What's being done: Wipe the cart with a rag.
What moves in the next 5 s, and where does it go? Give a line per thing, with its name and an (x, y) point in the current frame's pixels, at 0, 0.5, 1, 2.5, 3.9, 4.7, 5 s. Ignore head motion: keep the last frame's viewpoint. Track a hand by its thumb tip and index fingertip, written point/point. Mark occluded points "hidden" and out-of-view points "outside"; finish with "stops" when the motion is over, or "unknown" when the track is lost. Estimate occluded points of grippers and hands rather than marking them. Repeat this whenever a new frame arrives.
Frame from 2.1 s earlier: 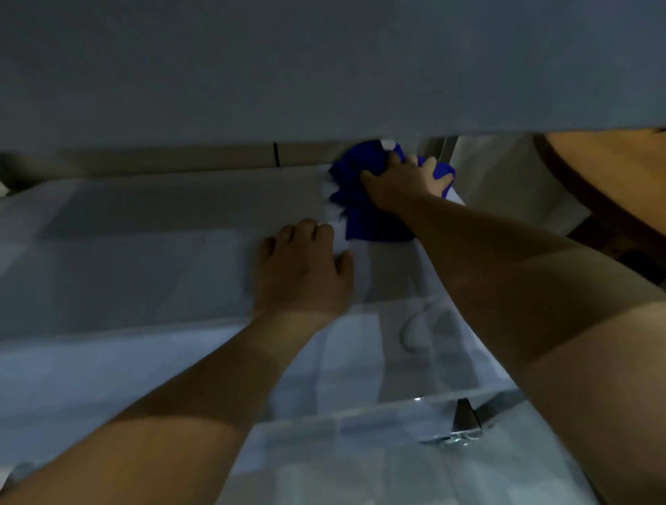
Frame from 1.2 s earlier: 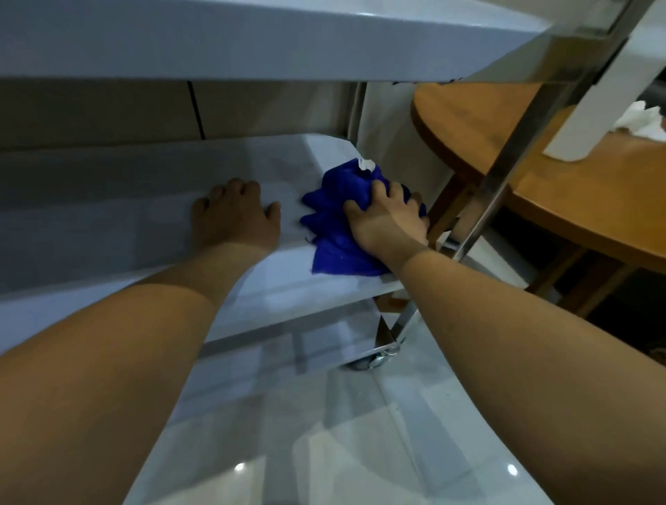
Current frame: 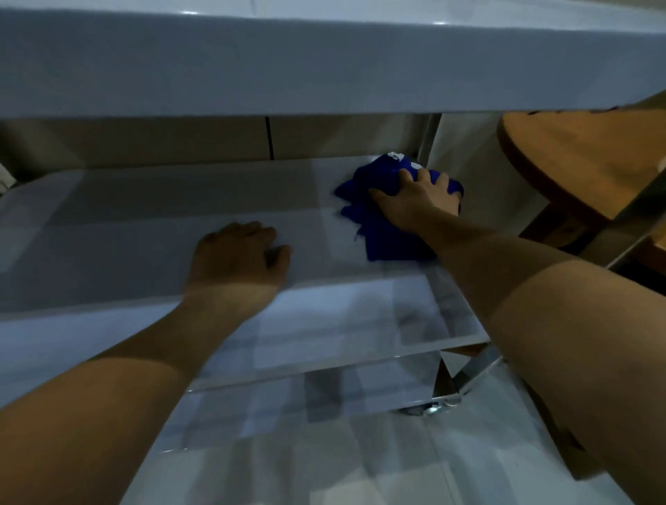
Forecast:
blue rag: (393, 208) (380, 186) (236, 191) (5, 228) (357, 219) (377, 300) (278, 317)
left hand: (285, 245)/(270, 229) (285, 245)/(269, 247) (274, 254)/(266, 261) (43, 274)/(52, 284) (328, 310)/(277, 273) (296, 302)/(279, 286) (76, 357)/(85, 337)
right hand: (372, 189)/(403, 174) (350, 173)/(375, 152) (202, 203)/(226, 166) outside (342, 215)/(369, 188) (343, 294)/(369, 249) (223, 315)/(264, 260)

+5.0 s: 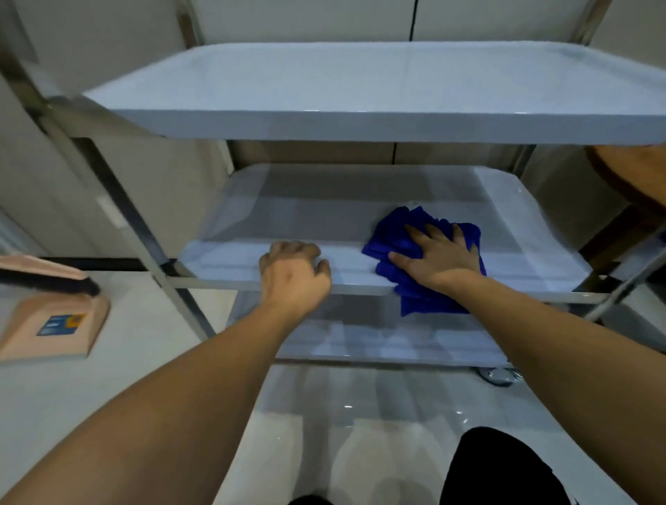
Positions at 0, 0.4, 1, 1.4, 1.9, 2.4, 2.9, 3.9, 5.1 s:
blue rag: (418, 258) (303, 262) (233, 268) (218, 276) (271, 264) (416, 273) (547, 282) (505, 335) (473, 332)
left hand: (323, 257)/(316, 252) (245, 295)/(233, 289) (231, 287)/(164, 247) (185, 299)/(131, 257) (239, 299)/(230, 254) (393, 291)/(373, 245) (469, 308)/(483, 273) (453, 355)/(470, 315) (439, 318)/(425, 314)
right hand: (391, 250)/(407, 224) (266, 257)/(278, 226) (191, 252)/(182, 237) (171, 285)/(159, 255) (249, 293)/(232, 250) (390, 292)/(383, 250) (530, 304)/(536, 260) (507, 359)/(505, 322) (454, 330)/(462, 305)

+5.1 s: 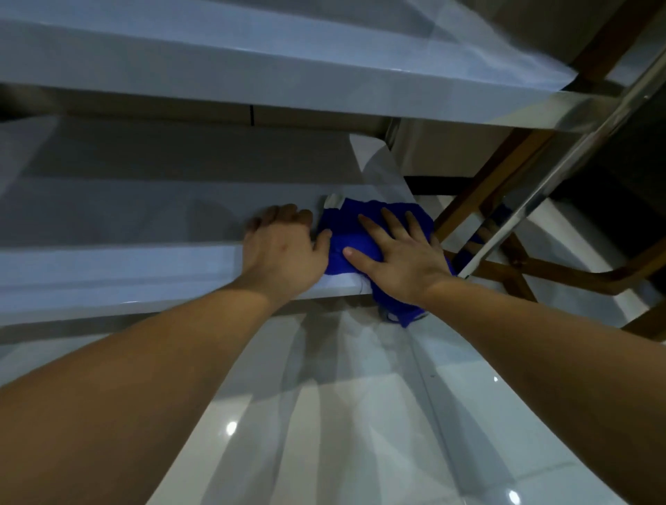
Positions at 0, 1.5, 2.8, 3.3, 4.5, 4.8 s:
blue rag: (377, 250) (353, 173) (299, 249) (280, 176) (263, 255) (265, 257)
left hand: (324, 231)/(306, 229) (300, 242)/(292, 236) (234, 179)/(224, 169) (217, 219)/(204, 211) (217, 229)/(207, 195) (217, 223)/(206, 194)
right hand: (348, 248)/(362, 211) (324, 170)/(344, 147) (246, 271)/(265, 221) (238, 178)/(257, 143) (210, 314)/(235, 255) (210, 320)/(244, 250)

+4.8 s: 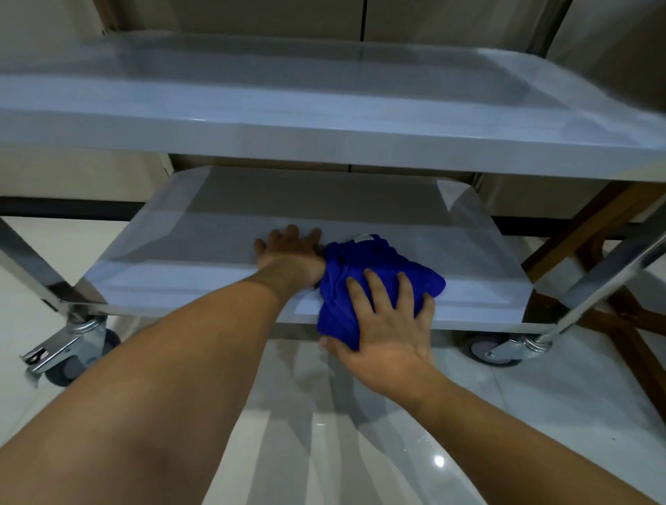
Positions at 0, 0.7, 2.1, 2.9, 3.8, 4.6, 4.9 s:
blue rag: (369, 282) (318, 274) (292, 247) (265, 287) (242, 199) (236, 262) (220, 281)
left hand: (324, 251)/(315, 227) (267, 260)/(273, 242) (234, 252)/(232, 250) (189, 252)/(191, 281) (186, 229)/(187, 250) (166, 236)/(174, 256) (150, 228)/(157, 253)
right hand: (322, 331)/(350, 275) (284, 296)/(290, 268) (258, 238)/(277, 212) (229, 316)/(243, 259) (199, 194)/(219, 166) (186, 259)/(204, 222) (182, 312)/(195, 255)

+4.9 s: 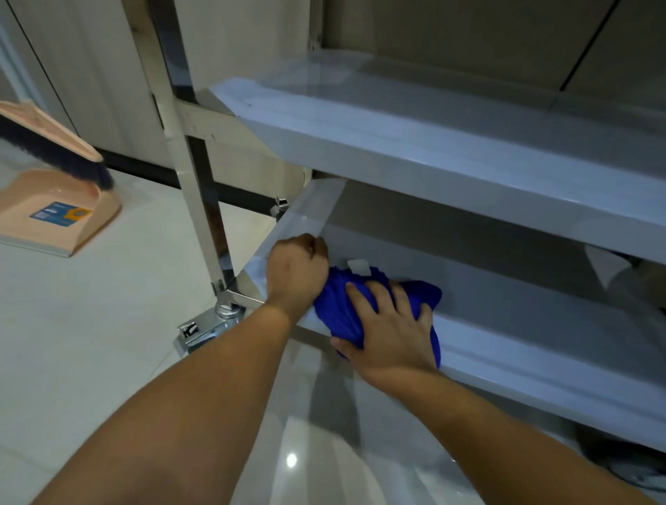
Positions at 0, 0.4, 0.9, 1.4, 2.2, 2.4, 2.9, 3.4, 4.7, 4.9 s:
blue rag: (373, 310) (370, 309) (300, 293) (315, 243) (328, 203) (322, 217) (310, 288) (394, 330) outside hidden
left hand: (314, 239)/(313, 263) (214, 246)/(206, 276) (215, 245)/(224, 246) (246, 249)/(230, 265) (235, 259)/(229, 265) (235, 259)/(226, 270) (233, 254)/(224, 265) (242, 286)/(221, 295) unknown
right hand: (332, 331)/(351, 277) (330, 330)/(349, 277) (254, 296)/(266, 255) (275, 225)/(290, 202) (296, 186)/(306, 175) (288, 199)/(299, 186) (270, 279)/(276, 245) (400, 365)/(373, 304) unknown

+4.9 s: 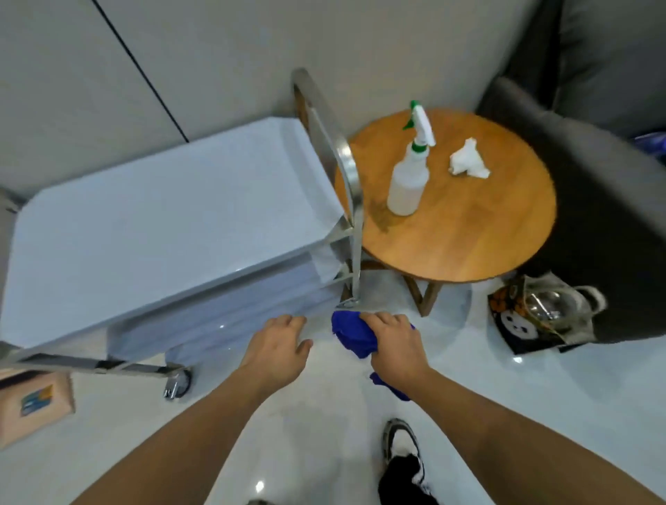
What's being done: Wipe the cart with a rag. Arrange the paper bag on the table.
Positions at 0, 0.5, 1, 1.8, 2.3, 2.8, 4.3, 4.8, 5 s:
blue rag: (364, 342) (513, 242) (536, 223) (491, 201) (494, 211) (494, 211) hidden hidden hidden
left hand: (308, 335)/(301, 316) (492, 202)/(473, 177) (505, 180)/(493, 167) (492, 175)/(477, 171) (531, 115)/(516, 108) (588, 46)/(582, 27) unknown
right hand: (378, 352)/(361, 312) (546, 247)/(532, 195) (558, 211)/(546, 179) (513, 196)/(508, 175) (533, 136)/(537, 115) (587, 76)/(614, 44) unknown

